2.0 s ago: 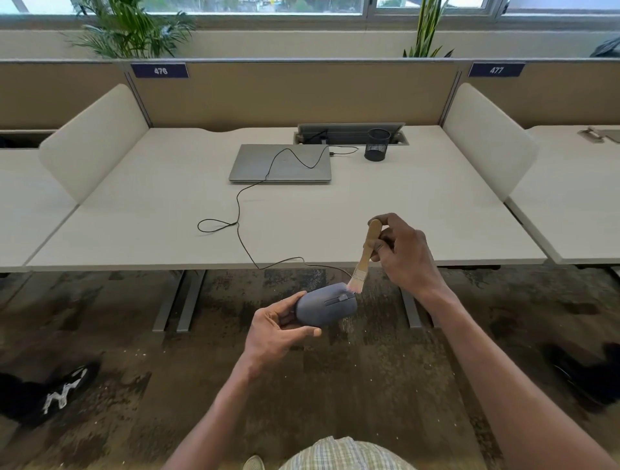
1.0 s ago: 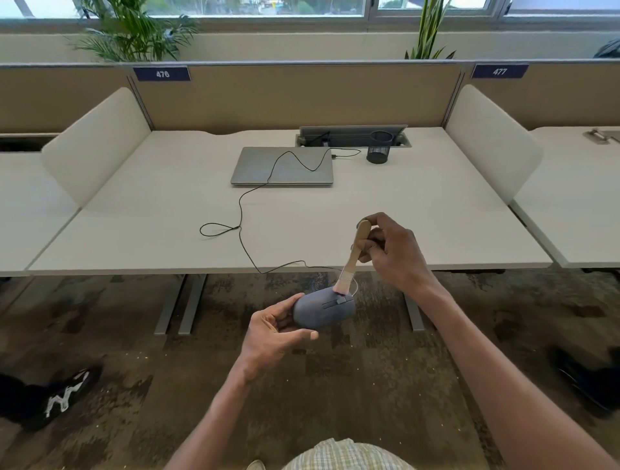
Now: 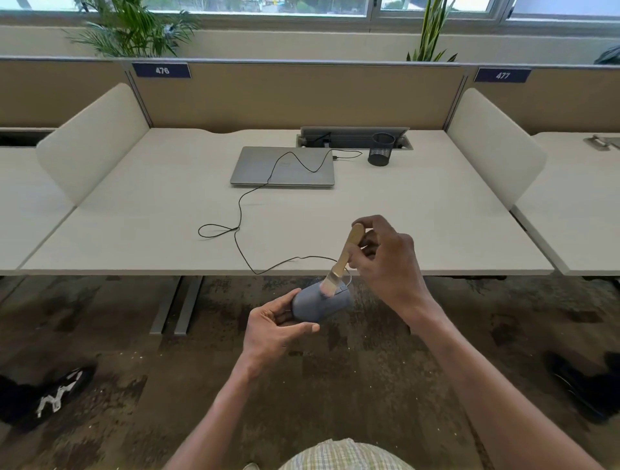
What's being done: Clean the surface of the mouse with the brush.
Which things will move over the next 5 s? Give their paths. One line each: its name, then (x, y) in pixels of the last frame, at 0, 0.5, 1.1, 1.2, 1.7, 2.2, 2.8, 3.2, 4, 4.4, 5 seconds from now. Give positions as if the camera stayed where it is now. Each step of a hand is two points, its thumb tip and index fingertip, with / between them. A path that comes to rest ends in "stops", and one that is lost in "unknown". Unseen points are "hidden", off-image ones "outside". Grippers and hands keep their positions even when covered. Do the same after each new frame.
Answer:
small wooden-handled brush: (343, 260) (340, 261) (347, 257) (348, 254) (365, 253) (368, 251) (319, 251) (361, 245) (382, 237) (346, 239) (294, 296)
left hand: (316, 330)/(297, 292) (317, 325)/(299, 289) (317, 325)/(299, 289) (318, 326)/(299, 290) (318, 325)/(299, 288) (316, 325)/(300, 288) (317, 328)/(304, 288) (318, 330)/(305, 289) (312, 326)/(296, 286) (317, 323)/(299, 285) (319, 312)/(306, 297)
right hand: (351, 245)/(355, 226) (346, 248)/(351, 231) (351, 247)/(354, 231) (355, 245)/(358, 229) (373, 243)/(376, 226) (375, 242)/(378, 228) (328, 231)/(332, 231) (371, 224)/(374, 223) (394, 216)/(392, 213) (353, 226)/(352, 204) (308, 288)/(291, 282)

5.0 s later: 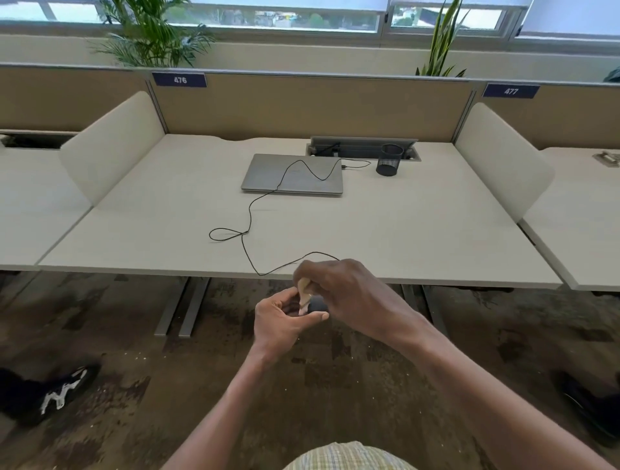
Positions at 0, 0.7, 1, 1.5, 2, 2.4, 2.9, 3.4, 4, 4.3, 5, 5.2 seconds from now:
dark gray wired mouse: (319, 303) (318, 286) (320, 288) (326, 294) (327, 298) (325, 293) (322, 287) (327, 283) (333, 288) (332, 291) (360, 286) (376, 285)
small wooden-handled brush: (304, 297) (347, 280) (374, 276) (375, 271) (386, 254) (370, 247) (342, 303) (368, 284) (386, 251) (387, 252) (423, 246) (443, 251)
left hand: (327, 314)/(314, 300) (321, 311)/(303, 281) (318, 315)/(300, 282) (323, 326)/(305, 287) (321, 333)/(300, 293) (320, 323)/(300, 288) (324, 315)/(299, 283) (327, 312)/(304, 282) (330, 319)/(307, 285) (329, 323)/(307, 287) (359, 318)/(335, 283) (377, 317)/(344, 280)
right hand: (318, 290)/(302, 282) (359, 271)/(364, 262) (388, 268)/(394, 259) (390, 258)/(397, 236) (398, 240)/(409, 216) (378, 244)/(382, 224) (356, 307)/(338, 297) (379, 280)/(385, 265) (399, 238)/(412, 211) (403, 239)/(414, 216) (436, 237)/(439, 220) (456, 241)/(460, 224)

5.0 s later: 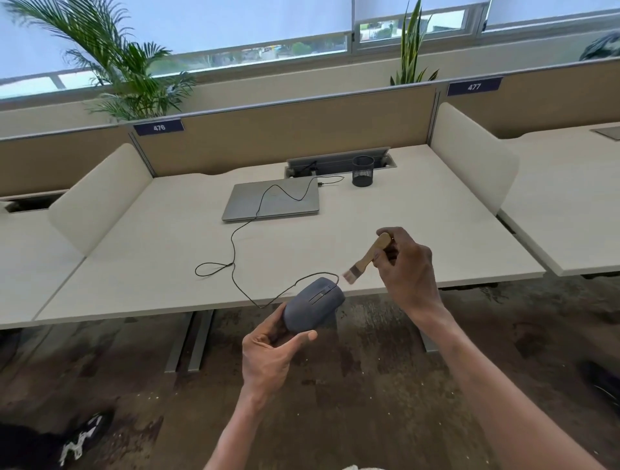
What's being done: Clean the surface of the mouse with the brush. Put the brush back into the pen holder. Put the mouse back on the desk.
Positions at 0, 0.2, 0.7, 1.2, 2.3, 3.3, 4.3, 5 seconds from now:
dark gray wired mouse: (314, 304) (329, 302) (355, 298) (340, 261) (353, 207) (359, 181) (356, 191) (357, 190)
small wooden-handled brush: (368, 258) (388, 259) (425, 264) (413, 236) (397, 169) (368, 141) (363, 163) (365, 164)
left hand: (313, 337)/(291, 305) (331, 334)/(299, 300) (370, 324)/(329, 307) (358, 280)/(323, 272) (369, 217)/(344, 214) (376, 190)/(353, 185) (378, 197)/(351, 200) (371, 198)/(351, 195)
right hand: (379, 247)/(380, 230) (398, 248)/(400, 232) (435, 254)/(436, 241) (421, 229)/(424, 214) (409, 161)/(405, 155) (376, 128)/(372, 129) (367, 150)/(364, 150) (376, 152)/(374, 152)

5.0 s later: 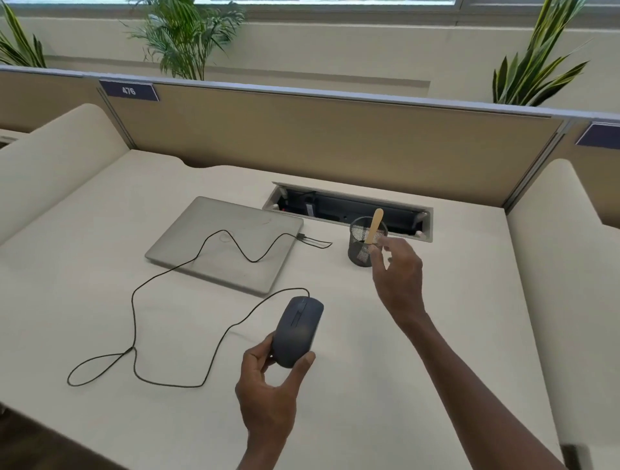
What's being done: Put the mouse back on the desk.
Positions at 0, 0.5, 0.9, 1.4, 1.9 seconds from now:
dark gray wired mouse: (297, 331) (289, 342) (284, 354) (306, 360) (306, 361)
left hand: (313, 361)/(279, 341) (306, 372)/(270, 349) (300, 395)/(268, 358) (282, 363)/(297, 355) (286, 367)/(302, 358)
right hand: (376, 249)/(375, 245) (308, 346)/(316, 331) (298, 365)/(300, 340) (318, 376)/(315, 349) (316, 379)/(309, 357)

